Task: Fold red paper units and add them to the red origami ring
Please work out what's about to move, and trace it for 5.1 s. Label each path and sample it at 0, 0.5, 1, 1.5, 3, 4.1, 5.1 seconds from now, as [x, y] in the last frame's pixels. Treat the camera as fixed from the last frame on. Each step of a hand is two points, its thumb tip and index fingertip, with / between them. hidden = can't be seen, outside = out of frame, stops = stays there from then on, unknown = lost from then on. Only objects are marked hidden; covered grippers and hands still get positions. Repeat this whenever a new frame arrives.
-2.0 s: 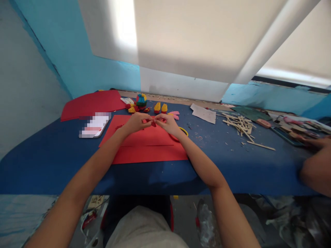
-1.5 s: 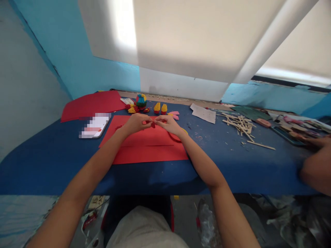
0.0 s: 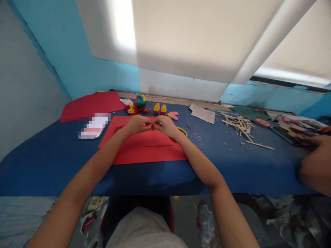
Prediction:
small red paper unit: [153, 126] [153, 119] [152, 123] [148, 118] [152, 120] stops
left hand: [151, 125]/[151, 129] [150, 119]/[152, 121] [150, 123]/[152, 127] [147, 116]/[150, 120] [150, 121]/[150, 122] [151, 122]/[150, 126] [150, 119]/[152, 122]
right hand: [153, 125]/[154, 127] [153, 118]/[152, 119] [152, 122]/[152, 123] [149, 124]/[147, 117] [151, 121]/[152, 122] stops

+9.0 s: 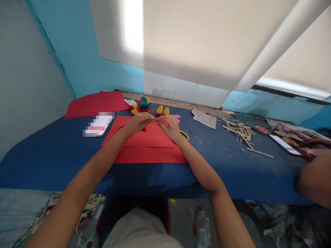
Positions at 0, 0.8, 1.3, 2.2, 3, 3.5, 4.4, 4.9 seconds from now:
small red paper unit: [156, 121] [157, 120] [156, 121] [151, 130] [146, 132] stops
small red paper unit: hidden hidden hidden [137, 115] [139, 114] [149, 116] [157, 118] [157, 119]
left hand: [154, 120]/[156, 121] [155, 120]/[157, 121] [155, 120]/[156, 121] [128, 93]/[132, 96] [130, 94]/[134, 97] [152, 120]/[151, 118] [155, 121]/[156, 123] [156, 122]/[154, 125]
right hand: [157, 122]/[156, 121] [157, 121]/[161, 119] [156, 122]/[161, 121] [154, 131]/[153, 131] [142, 118]/[142, 119] [157, 118]/[157, 120] [157, 119]/[158, 116] [156, 119]/[156, 123]

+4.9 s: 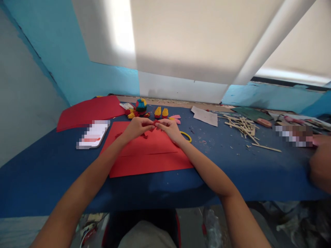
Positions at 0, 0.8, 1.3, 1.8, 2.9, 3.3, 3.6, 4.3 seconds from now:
small red paper unit: [156, 125] [154, 125] [148, 125] [150, 127] [154, 127] [154, 127] [154, 124] [156, 121]
left hand: [155, 126]/[154, 130] [156, 122]/[152, 125] [150, 120]/[149, 122] [152, 123]/[151, 128] [153, 125]/[155, 128] [155, 128]/[156, 129] [153, 124]/[155, 125] [153, 119]/[154, 121]
right hand: [155, 124]/[155, 127] [153, 125]/[153, 126] [153, 131]/[150, 126] [153, 131]/[150, 132] [155, 126]/[154, 130] [156, 127]/[155, 130] [156, 124]/[155, 124] [158, 119]/[157, 120]

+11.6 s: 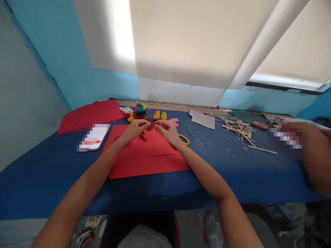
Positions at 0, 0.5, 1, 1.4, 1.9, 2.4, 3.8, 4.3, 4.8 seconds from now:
left hand: [152, 125]/[152, 129] [153, 126]/[152, 128] [151, 125]/[151, 128] [152, 129]/[150, 132] [150, 128]/[149, 134] [152, 130]/[151, 135] [154, 129]/[154, 131] stops
right hand: [156, 126]/[154, 124] [156, 126]/[156, 128] [152, 128]/[152, 130] [151, 130]/[154, 133] [151, 132]/[153, 133] [153, 130]/[153, 130] stops

